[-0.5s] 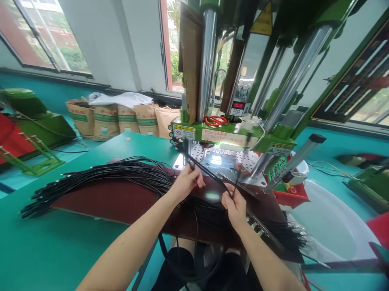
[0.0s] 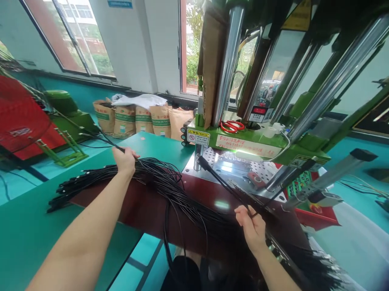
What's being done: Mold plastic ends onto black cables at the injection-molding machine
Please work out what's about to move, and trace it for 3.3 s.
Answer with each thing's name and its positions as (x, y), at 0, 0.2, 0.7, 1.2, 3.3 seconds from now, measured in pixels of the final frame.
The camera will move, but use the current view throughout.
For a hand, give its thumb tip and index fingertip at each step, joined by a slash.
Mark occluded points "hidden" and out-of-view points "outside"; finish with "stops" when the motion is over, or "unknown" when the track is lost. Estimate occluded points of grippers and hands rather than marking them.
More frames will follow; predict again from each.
long metal fixture bar: (281, 253) (281, 253) (281, 253) (281, 253) (261, 226)
black cables with molded ends: (237, 198) (245, 193) (261, 181) (236, 183) (177, 164)
large bundle of black cables: (158, 178) (158, 178) (158, 178) (158, 178) (167, 204)
bunch of black cables with metal tips: (241, 240) (241, 240) (241, 240) (241, 240) (243, 263)
left hand: (131, 147)/(129, 146) (143, 149)/(133, 149) (172, 170)/(166, 173) (155, 172)/(156, 172) (183, 222)/(187, 217)

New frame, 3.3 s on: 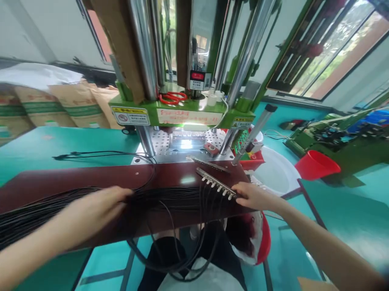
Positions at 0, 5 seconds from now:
large bundle of black cables: (112, 204) (93, 202)
bunch of black cables with metal tips: (210, 214) (192, 166)
left hand: (140, 212)/(147, 205) (190, 138)/(190, 136)
right hand: (238, 196)/(230, 190) (194, 134)/(192, 134)

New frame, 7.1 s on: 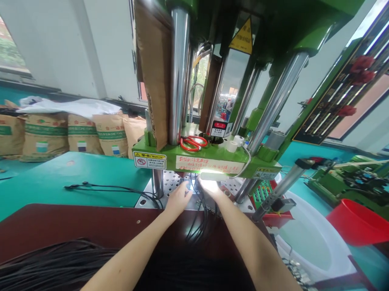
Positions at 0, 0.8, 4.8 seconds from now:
bunch of black cables with metal tips: (199, 210) (196, 210) (246, 262)
left hand: (190, 190)/(189, 183) (190, 181)/(192, 177) unknown
right hand: (195, 179)/(196, 174) (198, 178)/(196, 179) outside

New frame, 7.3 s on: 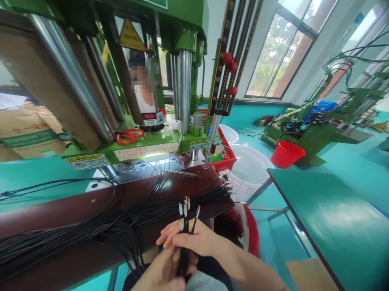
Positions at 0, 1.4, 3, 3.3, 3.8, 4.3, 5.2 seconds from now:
long metal fixture bar: (184, 174) (184, 174) (190, 187) (194, 185) (187, 187) stops
bunch of black cables with metal tips: (184, 247) (182, 244) (184, 233) (184, 236) (181, 237) stops
right hand: (175, 237)/(166, 244) (176, 199)/(170, 196) (202, 198)/(197, 192) (206, 197)/(201, 190) (201, 201)/(197, 193) stops

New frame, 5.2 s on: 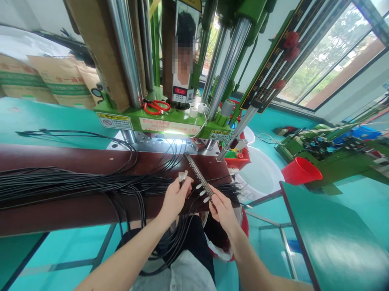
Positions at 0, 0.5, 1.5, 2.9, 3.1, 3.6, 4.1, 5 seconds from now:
long metal fixture bar: (200, 177) (199, 178) (195, 180) (189, 187) (187, 188) (218, 183) (221, 185) (223, 185)
large bundle of black cables: (112, 183) (112, 183) (112, 183) (112, 183) (112, 183) (119, 183) (127, 181) (130, 183)
bunch of black cables with metal tips: (182, 220) (184, 219) (182, 220) (179, 222) (179, 224) (196, 216) (200, 215) (199, 213)
left hand: (191, 178)/(191, 183) (194, 182)/(188, 189) (184, 178)/(180, 186) (177, 180)/(168, 197) (178, 180)/(168, 196) (194, 192)/(194, 178) (201, 175)/(206, 172) (217, 191)/(225, 189)
right hand: (212, 193)/(207, 184) (212, 194)/(206, 185) (211, 196)/(205, 187) (209, 201)/(201, 192) (207, 204)/(199, 194) (233, 203)/(225, 193) (236, 208)/(228, 197) (236, 206)/(229, 196)

